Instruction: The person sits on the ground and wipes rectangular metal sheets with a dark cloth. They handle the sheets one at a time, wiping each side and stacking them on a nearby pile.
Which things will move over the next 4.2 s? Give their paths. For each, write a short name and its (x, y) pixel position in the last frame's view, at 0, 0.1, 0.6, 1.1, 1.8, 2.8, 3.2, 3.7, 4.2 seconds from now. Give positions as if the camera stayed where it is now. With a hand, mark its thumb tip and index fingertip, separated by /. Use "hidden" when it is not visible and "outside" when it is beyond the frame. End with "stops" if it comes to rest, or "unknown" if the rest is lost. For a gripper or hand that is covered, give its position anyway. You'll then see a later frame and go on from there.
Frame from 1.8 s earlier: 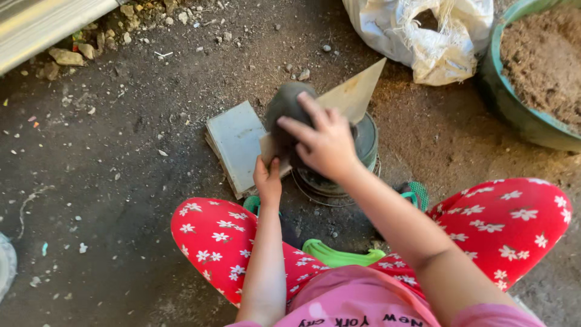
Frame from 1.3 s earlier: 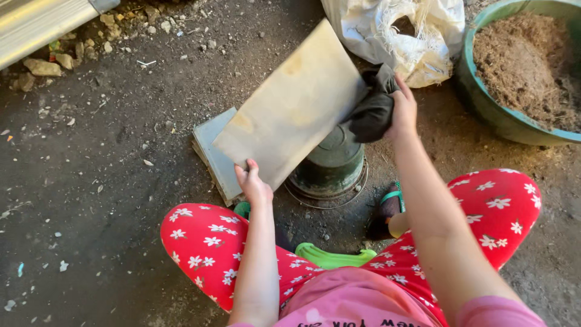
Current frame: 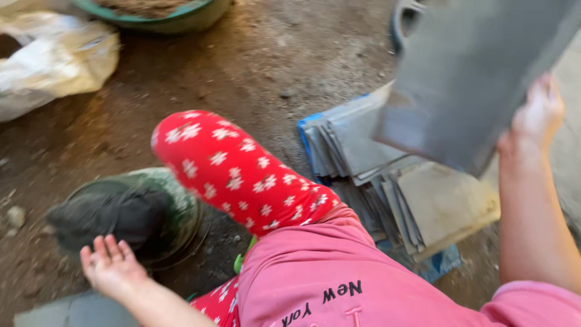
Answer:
stained rectangular metal sheet: (472, 77) (529, 115) (455, 200) hidden hidden hidden hidden hidden hidden
dark cloth: (109, 218) (109, 218) (109, 218) (109, 218) (100, 222) (99, 222) (98, 223) (95, 225) (93, 226)
grey rectangular metal sheet: (77, 313) (77, 313) (77, 313) (77, 313) (77, 313) outside outside stops
left hand: (89, 257)/(80, 249) (91, 256)/(79, 250) (82, 288)/(76, 285) (136, 326)/outside outside outside (127, 319)/(127, 326) (122, 290)/(136, 279) (108, 296)/(137, 281)
right hand: (534, 83)/(524, 76) (580, 141)/(563, 131) (462, 139)/(484, 128) (104, 228)/(75, 218) (121, 231)/(96, 223) (119, 234)/(95, 225) (119, 235)/(95, 226) (117, 239)/(94, 229) (114, 240)/(92, 231)

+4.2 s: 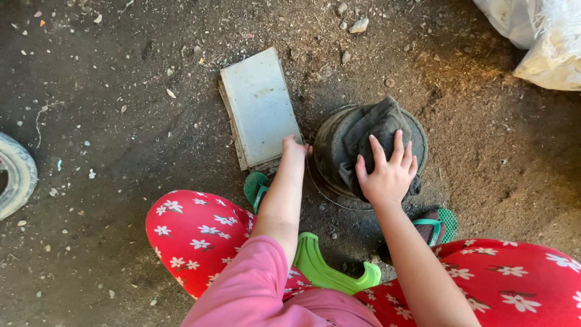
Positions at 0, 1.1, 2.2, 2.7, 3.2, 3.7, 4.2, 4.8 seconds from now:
dark cloth: (379, 141) (382, 145) (482, 167) (451, 176) (392, 166) (335, 156) (512, 85) (483, 102)
grey rectangular metal sheet: (261, 107) (246, 95) (372, 137) (331, 132) (331, 132) (384, 128) (379, 147) (376, 152)
left hand: (293, 126)/(302, 142) (225, 127)/(232, 130) (313, 124)/(304, 121) unknown
right hand: (360, 157)/(372, 137) (364, 160)/(377, 139) (515, 158)/(545, 136) (460, 134)/(467, 113) (484, 145)/(504, 123) (325, 178)/(323, 155) (485, 90)/(501, 52) (465, 106)/(473, 94)

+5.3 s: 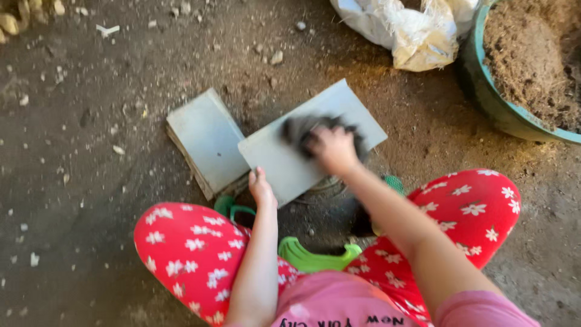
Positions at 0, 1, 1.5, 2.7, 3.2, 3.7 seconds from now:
dark cloth: (320, 136) (407, 102) (459, 82) (334, 113) (315, 107) (398, 114)
grey rectangular metal sheet: (307, 145) (322, 146) (324, 115) (303, 162) (303, 153) (303, 149)
left hand: (258, 162)/(260, 158) (393, 92)/(400, 69) (346, 64)/(344, 59) (243, 167)/(242, 174) (241, 163)/(240, 169) (234, 159)/(237, 164)

